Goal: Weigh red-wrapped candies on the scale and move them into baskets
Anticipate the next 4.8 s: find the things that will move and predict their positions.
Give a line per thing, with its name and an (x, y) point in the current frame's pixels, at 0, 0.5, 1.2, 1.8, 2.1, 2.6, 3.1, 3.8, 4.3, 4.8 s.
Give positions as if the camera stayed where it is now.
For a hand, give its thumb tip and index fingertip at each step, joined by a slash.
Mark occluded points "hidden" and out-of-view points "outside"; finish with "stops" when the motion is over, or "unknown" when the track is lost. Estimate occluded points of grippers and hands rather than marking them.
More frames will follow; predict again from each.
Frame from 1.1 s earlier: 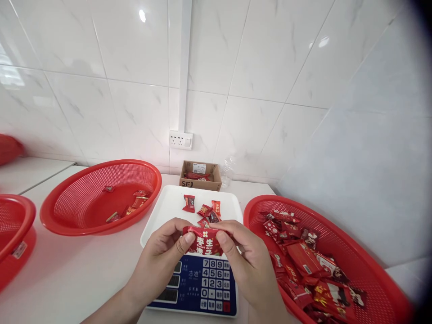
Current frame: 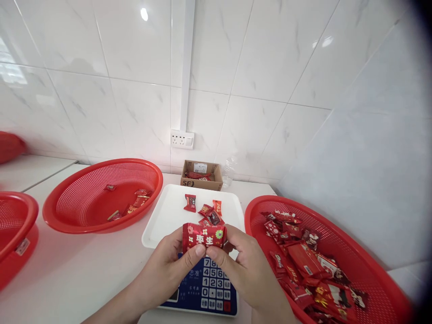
large red candy packet with white characters: (205, 238) (200, 239) (204, 247) (196, 233) (189, 230) (192, 226) (195, 223) (196, 229) (202, 228) (204, 224)
small red candy with pale label: (205, 221) (205, 221) (205, 221) (205, 221) (205, 221) (205, 221) (208, 233) (208, 240) hidden hidden
left hand: (205, 243)/(213, 235) (203, 242)/(207, 243) (194, 245)/(204, 267) (187, 228)/(182, 247) (180, 225)/(178, 224) (180, 232)/(197, 230) (205, 229)/(204, 207) (204, 238)/(209, 215) (208, 237)/(206, 209) (215, 234)/(212, 206)
right hand: (207, 244)/(202, 239) (209, 241)/(203, 248) (222, 252)/(206, 272) (206, 242)/(217, 259) (213, 229)/(209, 230) (216, 222)/(209, 215) (216, 220)/(215, 206) (212, 229)/(206, 215) (214, 233)/(208, 213) (212, 225)/(210, 206)

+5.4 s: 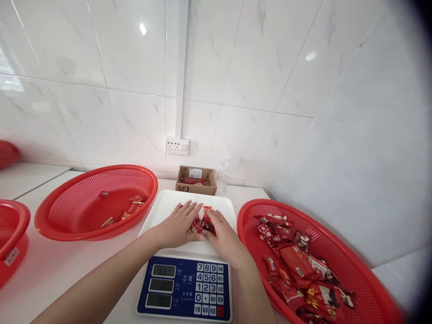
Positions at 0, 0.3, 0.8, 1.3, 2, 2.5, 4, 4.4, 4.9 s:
large red candy packet with white characters: (196, 229) (191, 228) (192, 233) (185, 233) (178, 234) (184, 237) (246, 222) (210, 229) (208, 229)
small red candy with dark label: (209, 226) (207, 227) (208, 230) (208, 229) (208, 229) hidden (199, 233) stops
left hand: (205, 238)/(203, 206) (198, 235)/(194, 208) (193, 245)/(197, 221) (190, 242)/(192, 215) (177, 240)/(183, 221) (180, 246)/(192, 229) (204, 256)/(207, 234) (196, 254)/(199, 247) (181, 241)/(190, 246)
right hand: (205, 231)/(205, 210) (203, 231)/(202, 212) (208, 235)/(200, 218) (212, 232)/(202, 215) (209, 229)/(202, 214) (192, 242)/(189, 223) (229, 220)/(226, 213) (207, 231)/(201, 227) (202, 232)/(197, 226)

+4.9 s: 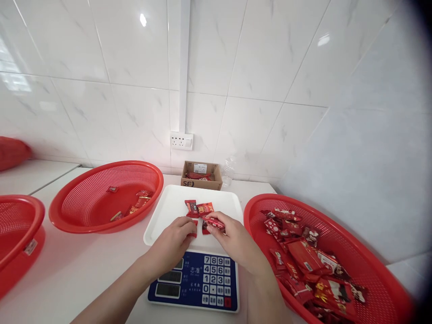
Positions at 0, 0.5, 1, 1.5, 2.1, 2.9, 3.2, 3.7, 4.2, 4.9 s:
large red candy packet with white characters: (215, 223) (207, 228) (217, 216) (216, 218) (220, 213) (213, 215) (217, 216) (211, 226) (216, 221) (250, 209)
left hand: (188, 235)/(197, 240) (188, 230)/(195, 237) (200, 231)/(199, 218) (198, 233)/(199, 219) (197, 233)/(199, 214) (201, 231)/(201, 212) (200, 233)/(200, 216) (200, 244)/(204, 236) (202, 245)/(207, 230) (139, 237)/(139, 222)
right hand: (209, 226)/(204, 220) (204, 233)/(198, 228) (213, 218)/(209, 211) (211, 219)/(207, 215) (214, 213)/(211, 209) (209, 216)/(205, 213) (212, 216)/(207, 214) (205, 230)/(199, 226) (211, 221)/(206, 218) (248, 202)/(241, 201)

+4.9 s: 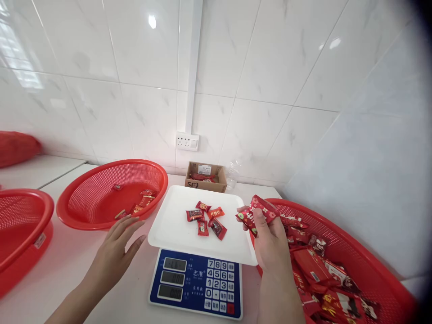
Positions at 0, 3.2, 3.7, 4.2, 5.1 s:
large red candy packet with white characters: (258, 214) (249, 216) (249, 215) (250, 217) (241, 215)
right hand: (256, 207)/(248, 205) (242, 209)/(233, 208) (241, 210)/(232, 207) (241, 212)/(233, 210) (230, 213)/(228, 206)

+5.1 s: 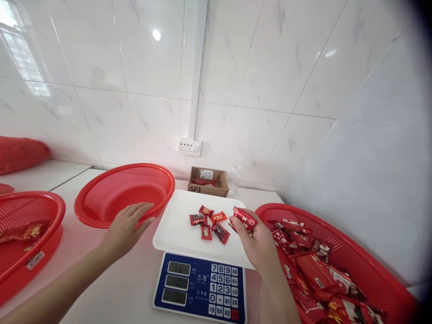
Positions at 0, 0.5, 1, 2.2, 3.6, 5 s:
large red candy packet with white characters: (244, 219) (243, 223) (245, 222) (248, 225) (224, 227) (193, 206)
small red candy with dark label: (198, 219) (195, 219) (130, 197) stops
small orange-red candy: (219, 217) (219, 217) (219, 217) (219, 221) (180, 205) (136, 208)
left hand: (154, 218)/(154, 207) (192, 222)/(199, 220) (200, 235)/(209, 225) (221, 227)/(219, 222) (175, 206)/(182, 207) unknown
right hand: (234, 217)/(232, 210) (231, 219)/(228, 214) (231, 217)/(228, 213) (233, 218)/(230, 213) (222, 224)/(223, 209) (272, 230)/(273, 214)

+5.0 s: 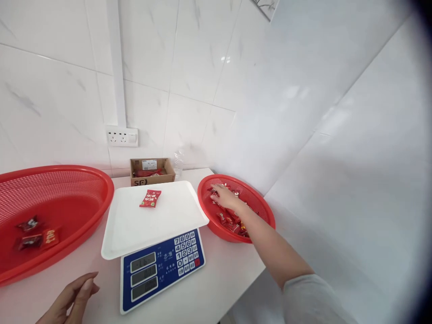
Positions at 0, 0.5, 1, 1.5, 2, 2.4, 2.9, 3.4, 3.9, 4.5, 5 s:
red and yellow candy packet: hidden hidden (239, 204) (221, 195) (179, 200) (176, 206) (153, 208) (146, 211) (142, 216) (144, 218) (140, 217)
right hand: (212, 195)/(211, 184) (239, 235)/(231, 209) (235, 211)/(233, 200) (216, 203)/(216, 187) (176, 210)/(172, 189) (178, 214)/(167, 198) (156, 216)/(144, 196) (148, 218)/(135, 202) (140, 221)/(138, 217) (145, 227)/(139, 221) (154, 220)/(147, 213)

